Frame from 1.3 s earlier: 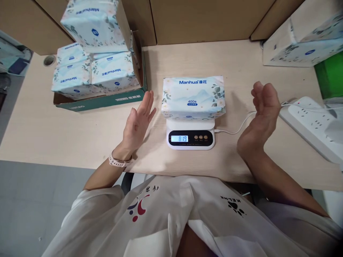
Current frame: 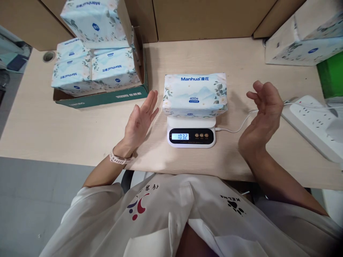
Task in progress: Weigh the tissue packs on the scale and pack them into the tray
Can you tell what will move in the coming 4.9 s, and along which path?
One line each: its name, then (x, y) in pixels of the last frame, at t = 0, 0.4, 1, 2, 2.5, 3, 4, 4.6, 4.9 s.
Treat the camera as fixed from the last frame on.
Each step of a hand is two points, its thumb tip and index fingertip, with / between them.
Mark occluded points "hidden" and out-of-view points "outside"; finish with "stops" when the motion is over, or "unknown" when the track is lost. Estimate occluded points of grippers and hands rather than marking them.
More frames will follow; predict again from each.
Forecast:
floral Manhua tissue pack: (195, 95) (195, 95) (180, 69) (96, 49) stops
floral Manhua tissue pack: hidden hidden hidden hidden hidden (215, 76) (197, 93) stops
left hand: (134, 102)/(160, 90) (139, 104)/(161, 91) (131, 100)/(152, 65) unknown
right hand: (263, 120)/(266, 86) (241, 121)/(242, 86) (202, 106)/(209, 56) unknown

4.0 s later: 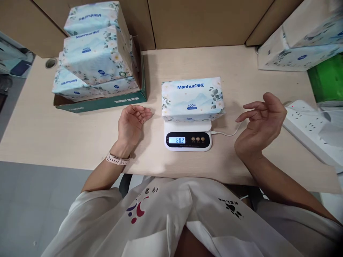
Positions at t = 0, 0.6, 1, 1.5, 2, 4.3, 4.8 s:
left hand: (131, 99)/(142, 110) (133, 99)/(143, 110) (134, 101)/(146, 111) (136, 101)/(149, 110) (140, 104)/(158, 103) outside unknown
right hand: (274, 121)/(263, 98) (270, 119)/(257, 100) (268, 120)/(256, 100) (267, 119)/(250, 102) (249, 123)/(235, 95) unknown

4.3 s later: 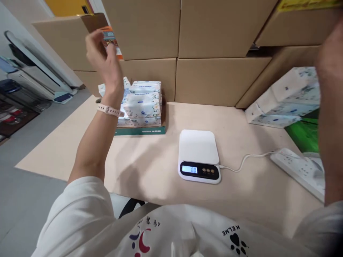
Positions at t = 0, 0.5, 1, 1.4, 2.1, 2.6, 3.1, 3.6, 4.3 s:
floral Manhua tissue pack: (297, 84) (297, 84) (244, 114) (204, 137) stops

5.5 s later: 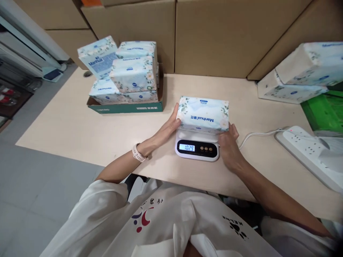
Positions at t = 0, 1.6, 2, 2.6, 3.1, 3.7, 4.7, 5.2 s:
floral Manhua tissue pack: (203, 114) (89, 77) stops
floral Manhua tissue pack: (312, 64) (312, 64) (303, 70) (202, 113) stops
right hand: (217, 138)/(214, 117) outside outside/(322, 55) (240, 121)/(228, 105) (247, 137)/(249, 114) (246, 135)/(236, 115) (231, 137)/(238, 111) (243, 139)/(251, 110)

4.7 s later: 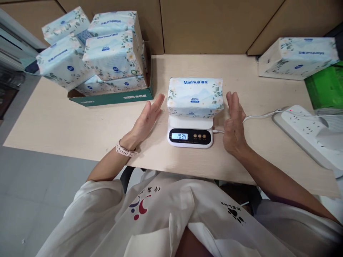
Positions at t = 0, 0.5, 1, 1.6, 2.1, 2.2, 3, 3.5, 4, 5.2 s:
floral Manhua tissue pack: (195, 96) (195, 96) (180, 92) outside outside stops
floral Manhua tissue pack: (297, 58) (297, 58) (297, 58) (297, 58) (297, 58) (297, 58) (235, 59) (200, 96) (194, 100) (194, 100)
right hand: (225, 122)/(233, 92) (237, 123)/(247, 90) (191, 135)/(209, 93) (154, 127)/(134, 87) (321, 23)/(326, 1) outside (275, 39)/(242, 49) (234, 102)/(215, 82) (266, 116)/(272, 86) (254, 121)/(255, 93)

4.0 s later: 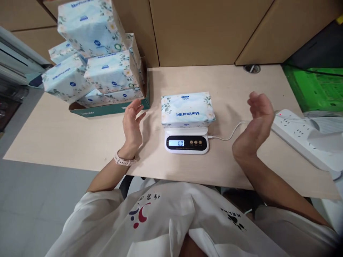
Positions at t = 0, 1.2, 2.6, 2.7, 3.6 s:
floral Manhua tissue pack: (188, 109) (188, 109) (189, 110) (185, 111) (96, 54)
left hand: (132, 105)/(139, 101) (137, 108)/(150, 109) unknown
right hand: (254, 122)/(257, 95) (244, 127)/(242, 102) (212, 131)/(212, 106) (202, 136)/(201, 111) (100, 52)/(111, 35)

